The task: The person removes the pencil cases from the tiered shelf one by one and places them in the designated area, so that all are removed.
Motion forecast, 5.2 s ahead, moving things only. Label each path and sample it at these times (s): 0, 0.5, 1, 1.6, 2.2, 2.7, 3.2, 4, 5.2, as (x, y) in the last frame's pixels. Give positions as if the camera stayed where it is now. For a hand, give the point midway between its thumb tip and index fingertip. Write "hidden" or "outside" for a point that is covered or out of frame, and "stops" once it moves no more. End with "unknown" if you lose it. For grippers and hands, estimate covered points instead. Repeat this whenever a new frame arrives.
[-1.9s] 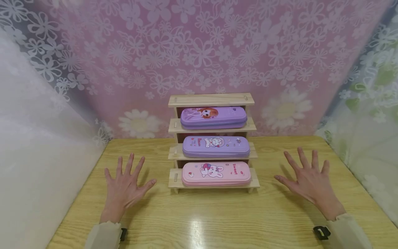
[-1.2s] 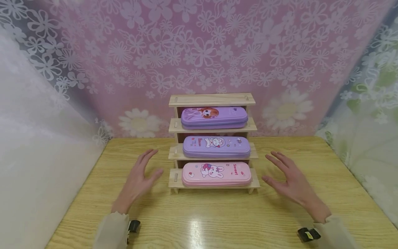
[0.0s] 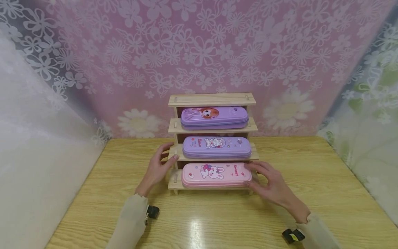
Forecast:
pink bunny pencil case: (217, 174) (216, 176) (216, 176) (229, 177) (250, 176) (265, 176) (284, 175) (303, 159) (285, 154)
right hand: (250, 175) (247, 178) (244, 177) (256, 176) (275, 175) (290, 174) (311, 173) (328, 163) (305, 162)

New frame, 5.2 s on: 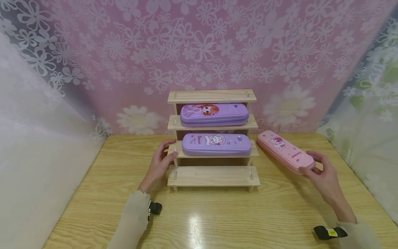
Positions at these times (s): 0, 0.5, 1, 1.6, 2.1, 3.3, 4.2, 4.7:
pink bunny pencil case: (285, 151) (275, 157) stops
lavender bear pencil case: (216, 143) (216, 143) (216, 143) (216, 143) (216, 143) (217, 146) (231, 147) (247, 147)
right hand: (305, 159) (288, 170) (285, 171) (287, 162) (267, 152) (242, 146) (255, 150) (273, 151)

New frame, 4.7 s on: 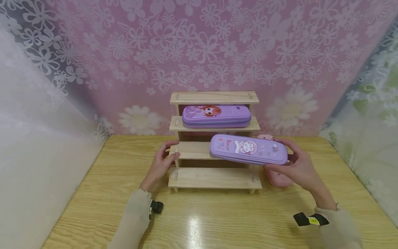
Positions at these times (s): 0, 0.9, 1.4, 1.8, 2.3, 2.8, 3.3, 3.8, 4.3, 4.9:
lavender bear pencil case: (249, 149) (282, 152) (306, 151) (313, 149) (314, 151) (306, 154) (301, 157) stops
right hand: (275, 153) (310, 159) (334, 160) (334, 160) (330, 159) (324, 165) (317, 172) (316, 169) (302, 150) (273, 132)

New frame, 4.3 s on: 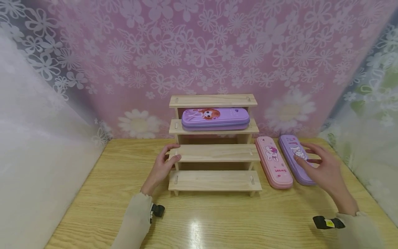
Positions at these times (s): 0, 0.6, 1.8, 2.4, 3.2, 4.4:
purple pencil case with cartoon girl: (215, 118) (215, 118) (216, 118) (215, 121) (221, 124) (259, 129)
right hand: (301, 151) (271, 134) (246, 121) (243, 122) (246, 131) (285, 141)

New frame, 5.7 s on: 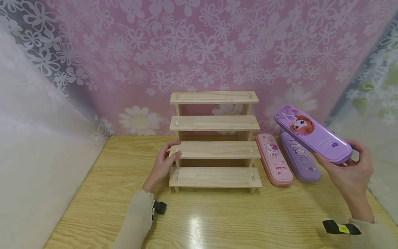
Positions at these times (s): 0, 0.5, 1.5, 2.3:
purple pencil case with cartoon girl: (312, 134) (325, 144) (332, 153) (330, 155)
right hand: (334, 150) (344, 156) (350, 163) (346, 171)

